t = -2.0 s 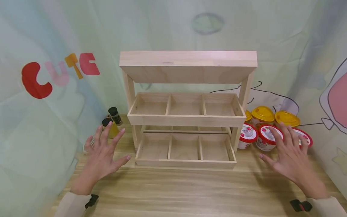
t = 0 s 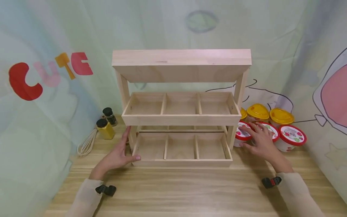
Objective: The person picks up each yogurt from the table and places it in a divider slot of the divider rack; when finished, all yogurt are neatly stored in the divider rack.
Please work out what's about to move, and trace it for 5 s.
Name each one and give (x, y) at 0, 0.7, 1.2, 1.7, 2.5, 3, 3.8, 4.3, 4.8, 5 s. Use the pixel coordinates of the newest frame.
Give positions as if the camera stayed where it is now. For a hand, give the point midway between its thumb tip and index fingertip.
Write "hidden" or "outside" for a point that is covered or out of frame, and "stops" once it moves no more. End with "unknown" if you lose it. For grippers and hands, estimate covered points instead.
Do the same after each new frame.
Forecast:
white yogurt cup with red lid: (242, 134) (242, 133) (247, 132) (253, 134) (248, 138) (237, 141) (212, 141) (199, 141) (186, 140) (182, 140)
right hand: (232, 136) (234, 136) (240, 135) (245, 138) (241, 143) (231, 144) (207, 143) (194, 143) (182, 141) (177, 141)

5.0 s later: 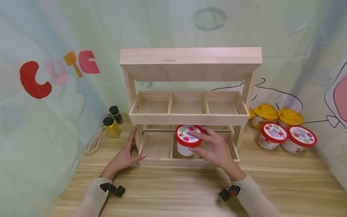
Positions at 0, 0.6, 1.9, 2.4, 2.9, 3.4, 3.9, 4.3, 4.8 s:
white yogurt cup with red lid: (189, 139) (177, 140) (159, 143) (157, 146) stops
right hand: (184, 141) (173, 142) (155, 145) (153, 150) (156, 150) (175, 150) (191, 151) (203, 150) (217, 147)

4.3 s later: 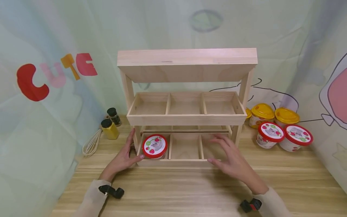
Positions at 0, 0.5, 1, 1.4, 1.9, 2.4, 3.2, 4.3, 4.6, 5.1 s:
right hand: (202, 150) (216, 147) (228, 144) (239, 143) (253, 139) (257, 134) (256, 134) (258, 134) (258, 136) (257, 138)

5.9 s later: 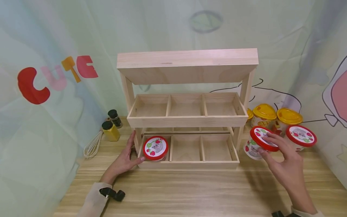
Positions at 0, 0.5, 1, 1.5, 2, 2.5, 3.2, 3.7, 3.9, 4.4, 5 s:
white yogurt cup with red lid: (262, 142) (250, 145) (239, 145) (231, 143) (223, 142) (215, 141) (203, 141) (193, 141) (191, 143) (187, 148) (188, 148)
right hand: (253, 143) (243, 146) (232, 148) (223, 146) (215, 145) (207, 143) (197, 143) (188, 144) (186, 146) (182, 154) (186, 156)

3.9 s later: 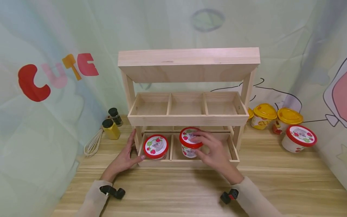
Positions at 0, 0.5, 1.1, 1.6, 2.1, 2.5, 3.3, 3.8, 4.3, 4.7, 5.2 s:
right hand: (186, 145) (183, 152) (186, 155) (185, 151) (193, 148) (204, 148) (238, 142) (253, 139) (266, 137) (274, 136) (284, 136)

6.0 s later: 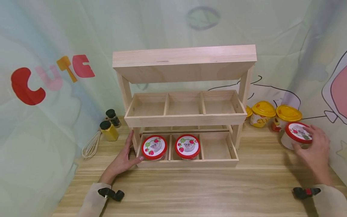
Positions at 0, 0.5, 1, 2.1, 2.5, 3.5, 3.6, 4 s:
white yogurt cup with red lid: (298, 136) (298, 136) (298, 135) (293, 135) (287, 134) (269, 137) (267, 138) (253, 142)
right hand: (292, 134) (291, 137) (291, 138) (287, 136) (281, 135) (262, 144) (259, 145) (246, 148)

